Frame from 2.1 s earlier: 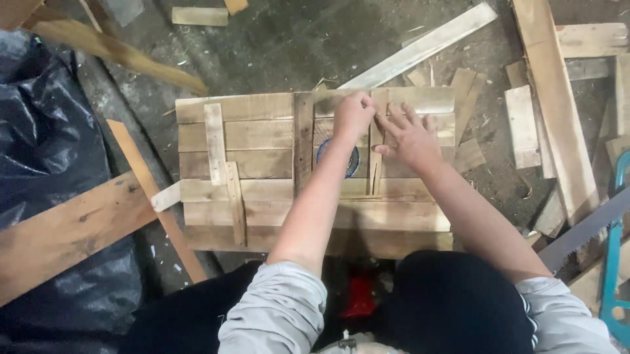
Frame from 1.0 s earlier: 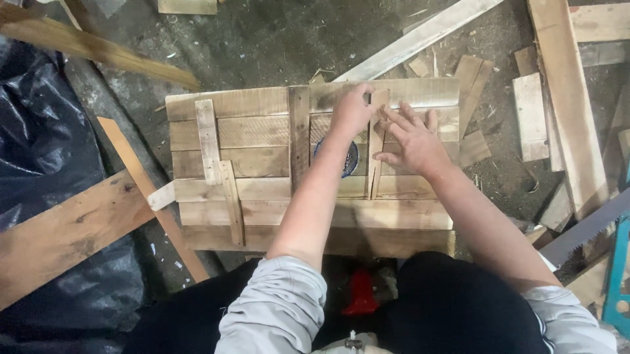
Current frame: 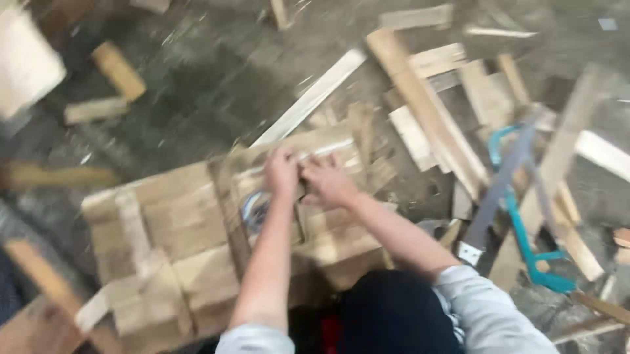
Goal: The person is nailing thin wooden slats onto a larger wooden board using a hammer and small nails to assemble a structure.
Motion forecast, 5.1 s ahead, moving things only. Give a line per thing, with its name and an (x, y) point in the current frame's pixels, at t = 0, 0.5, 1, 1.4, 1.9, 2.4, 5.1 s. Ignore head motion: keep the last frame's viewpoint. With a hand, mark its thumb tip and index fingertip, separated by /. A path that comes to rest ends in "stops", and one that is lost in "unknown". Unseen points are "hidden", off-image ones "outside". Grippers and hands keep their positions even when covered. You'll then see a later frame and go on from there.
hand saw with grey blade: (494, 197) (494, 197) (494, 197) (497, 192) (492, 191) (451, 172) hidden
right hand: (305, 202)/(305, 177) (305, 207)/(304, 183) (332, 203)/(332, 175) (454, 262)/(482, 260) (458, 267)/(476, 262) (450, 244)/(460, 233) unknown

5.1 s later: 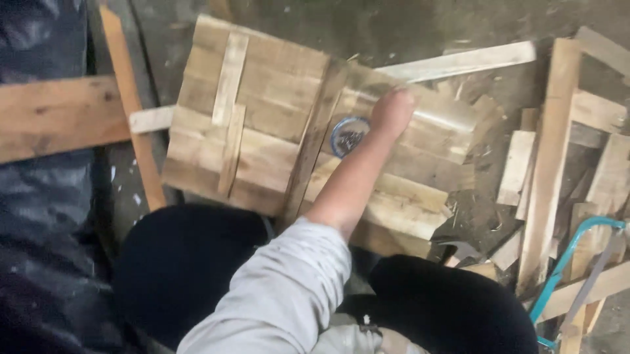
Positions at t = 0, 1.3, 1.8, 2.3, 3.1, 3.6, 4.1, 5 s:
claw hammer: (452, 261) (452, 261) (452, 261) (452, 261) (452, 261) (495, 270) (455, 151) (464, 160)
left hand: (410, 102)/(408, 103) (414, 103)/(416, 102) (418, 103)/(418, 103) (425, 107)/(425, 108) (421, 102)/(418, 98) (420, 105)/(417, 101) (416, 106)/(415, 110) (423, 107)/(422, 109)

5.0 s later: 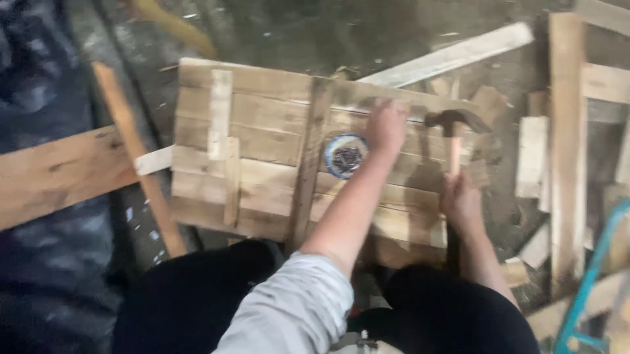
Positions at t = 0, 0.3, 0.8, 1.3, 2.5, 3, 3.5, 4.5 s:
claw hammer: (454, 157) (454, 156) (450, 164) (441, 179) (452, 144) (438, 141) (441, 147) (435, 162)
thin wooden slat: hidden hidden (397, 160) (400, 154) (397, 153) (396, 153) (396, 154) (397, 130)
left hand: (403, 112)/(402, 114) (402, 112)/(402, 114) (404, 110)/(402, 113) (405, 109)/(402, 112) (405, 109)/(404, 112) (406, 107)/(403, 113) (404, 110)/(403, 114) (404, 137)/(391, 118)
right hand: (444, 176)/(450, 185) (444, 176)/(442, 187) (445, 179)/(443, 189) (433, 191)/(431, 205) (440, 163)/(452, 169) (434, 162)/(446, 167) (434, 164)/(445, 170) (430, 181)/(439, 185)

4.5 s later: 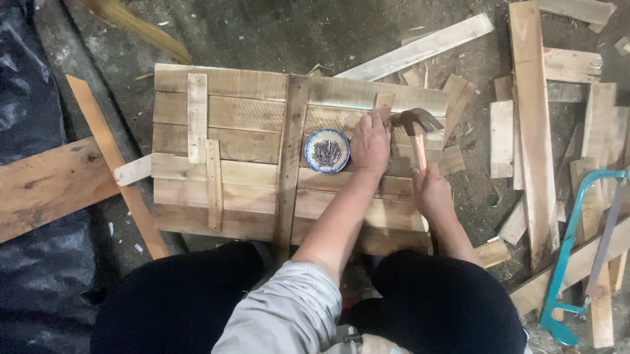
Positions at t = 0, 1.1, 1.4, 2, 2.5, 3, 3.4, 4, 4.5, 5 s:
claw hammer: (419, 153) (416, 136) (432, 150) (430, 139) (415, 128) (416, 188) stops
thin wooden slat: (380, 123) (383, 120) (385, 115) (385, 112) (388, 114) (387, 149) stops
left hand: (388, 130)/(374, 112) (393, 128)/(382, 112) (394, 125)/(382, 108) (392, 126)/(380, 109) (392, 122)/(381, 112) (379, 117)/(378, 121) (366, 129)/(375, 114) (372, 123)/(377, 115) (378, 125)/(382, 128) (386, 133)/(386, 133)
right hand: (415, 172)/(425, 175) (415, 154)/(429, 158) (423, 157)/(437, 163) (424, 154)/(436, 150) (417, 144)/(424, 138) (413, 210)/(424, 208) stops

